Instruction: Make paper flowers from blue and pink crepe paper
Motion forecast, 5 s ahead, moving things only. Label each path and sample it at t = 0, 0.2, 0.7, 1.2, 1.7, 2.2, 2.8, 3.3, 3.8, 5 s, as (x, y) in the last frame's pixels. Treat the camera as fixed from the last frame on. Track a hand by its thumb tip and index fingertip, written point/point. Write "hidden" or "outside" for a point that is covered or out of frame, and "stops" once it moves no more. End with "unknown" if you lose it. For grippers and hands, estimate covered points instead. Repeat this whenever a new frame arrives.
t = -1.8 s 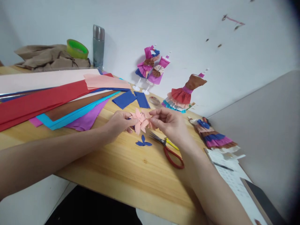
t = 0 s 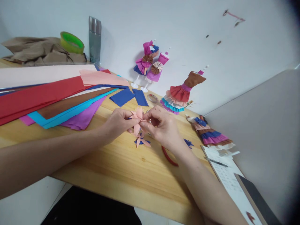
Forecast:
left hand: (140, 121)/(137, 130) (141, 121)/(138, 131) (140, 122)/(138, 130) (141, 117)/(142, 125) (140, 114)/(137, 126) (140, 114)/(140, 126) (141, 116)/(144, 124) (141, 116)/(143, 123) (140, 115)/(140, 127) (140, 117)/(142, 122)
right hand: (143, 121)/(143, 123) (145, 121)/(144, 123) (145, 120)/(145, 120) (147, 121)/(144, 122) (143, 123)/(145, 130) (143, 121)/(143, 122) (150, 120)/(151, 124) (144, 124)/(145, 127) (143, 124)/(144, 130) (143, 119)/(142, 118)

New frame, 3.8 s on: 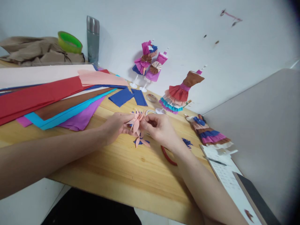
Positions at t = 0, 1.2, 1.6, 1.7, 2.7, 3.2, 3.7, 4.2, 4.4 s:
left hand: (139, 115)/(139, 127) (139, 117)/(141, 122) (137, 118)/(140, 123) (137, 119)/(140, 123) (135, 122)/(139, 122) (135, 125)/(141, 122) (135, 122)/(141, 121) (135, 117)/(139, 122) (135, 118)/(139, 123)
right hand: (142, 124)/(143, 130) (142, 120)/(141, 118) (138, 125)/(136, 121) (137, 126)/(135, 122) (138, 128)/(139, 130) (134, 130)/(135, 129) (135, 128)/(133, 131) (138, 126)/(135, 132) (133, 127)/(133, 130)

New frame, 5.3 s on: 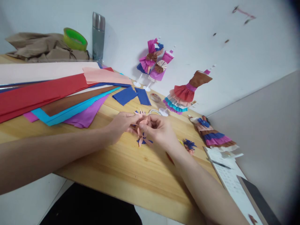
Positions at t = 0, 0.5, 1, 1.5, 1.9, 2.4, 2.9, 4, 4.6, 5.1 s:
layered pink and blue paper flower: (140, 124) (142, 123) (141, 123) (142, 123) (141, 123) (139, 123) (140, 125) (138, 121) (135, 117) (136, 116)
left hand: (144, 116)/(145, 127) (144, 117)/(145, 125) (144, 117)/(145, 127) (143, 117)/(146, 126) (143, 118)/(142, 124) (141, 118)/(143, 123) (147, 115)/(143, 127) (141, 122)/(135, 127) (136, 119)/(130, 125) (137, 120)/(128, 125)
right hand: (137, 125)/(143, 131) (145, 123)/(150, 124) (144, 122)/(148, 124) (143, 121)/(146, 121) (142, 122)/(144, 122) (142, 122)/(144, 123) (141, 123)/(146, 122) (144, 122)/(146, 121) (144, 134)/(144, 137) (145, 137)/(145, 140)

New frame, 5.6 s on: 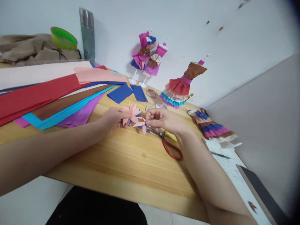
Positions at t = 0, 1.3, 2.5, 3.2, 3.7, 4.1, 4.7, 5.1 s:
layered pink and blue paper flower: hidden (131, 117) (133, 121) (133, 125) (131, 125) (131, 126) (133, 125) (136, 125)
pink paper petal cutout: (141, 126) (138, 127) (143, 130) (135, 129) hidden hidden hidden hidden
right hand: (143, 124)/(149, 124) (140, 126)/(144, 126) (147, 128)/(151, 131) (141, 124)/(138, 126) (140, 123)/(137, 126) (138, 123)/(135, 123) (137, 122)/(135, 106) (135, 125)/(135, 102)

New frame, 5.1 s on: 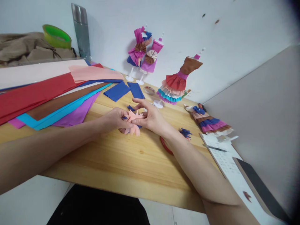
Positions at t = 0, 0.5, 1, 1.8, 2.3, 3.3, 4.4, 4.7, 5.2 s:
layered pink and blue paper flower: (133, 122) (133, 121) (122, 103) (121, 104) (122, 108) (128, 116) (128, 117) (125, 117) (125, 117)
blue paper petal cutout: (135, 130) (135, 130) (132, 128) (133, 119) (136, 116) (135, 114) (141, 105) (126, 114) (125, 118)
left hand: (136, 128)/(131, 133) (138, 127)/(133, 134) (125, 108)/(124, 111) (123, 109)/(123, 112) (127, 113)/(126, 114) (132, 120)/(131, 125) (133, 123)/(131, 126) (132, 120)/(131, 123) (132, 118)/(130, 120)
right hand: (131, 122)/(132, 100) (131, 123)/(128, 104) (139, 129)/(133, 128) (134, 122)/(138, 121) (141, 115)/(145, 114) (137, 117)/(140, 116) (144, 105)/(145, 107) (133, 115)/(131, 120) (133, 118)/(133, 123)

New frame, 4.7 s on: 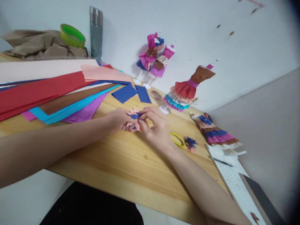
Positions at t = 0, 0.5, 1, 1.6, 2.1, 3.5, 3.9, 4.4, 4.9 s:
layered pink and blue paper flower: (133, 120) (133, 119) (133, 120) (134, 120) (134, 120) (139, 121) (130, 109) (128, 103) (127, 103)
blue paper petal cutout: (135, 117) (134, 121) (135, 122) (136, 122) (136, 122) (138, 121) (131, 109) (129, 104) (128, 104)
left hand: (140, 123)/(138, 126) (139, 121)/(138, 123) (137, 124)/(138, 127) (140, 114)/(140, 127) unknown
right hand: (141, 119)/(139, 123) (141, 122)/(141, 126) (144, 122)/(139, 124) (144, 122)/(137, 122) (145, 121)/(137, 122) (138, 120)/(138, 115) (149, 113)/(146, 111) (139, 117)/(135, 107) (145, 112)/(142, 111)

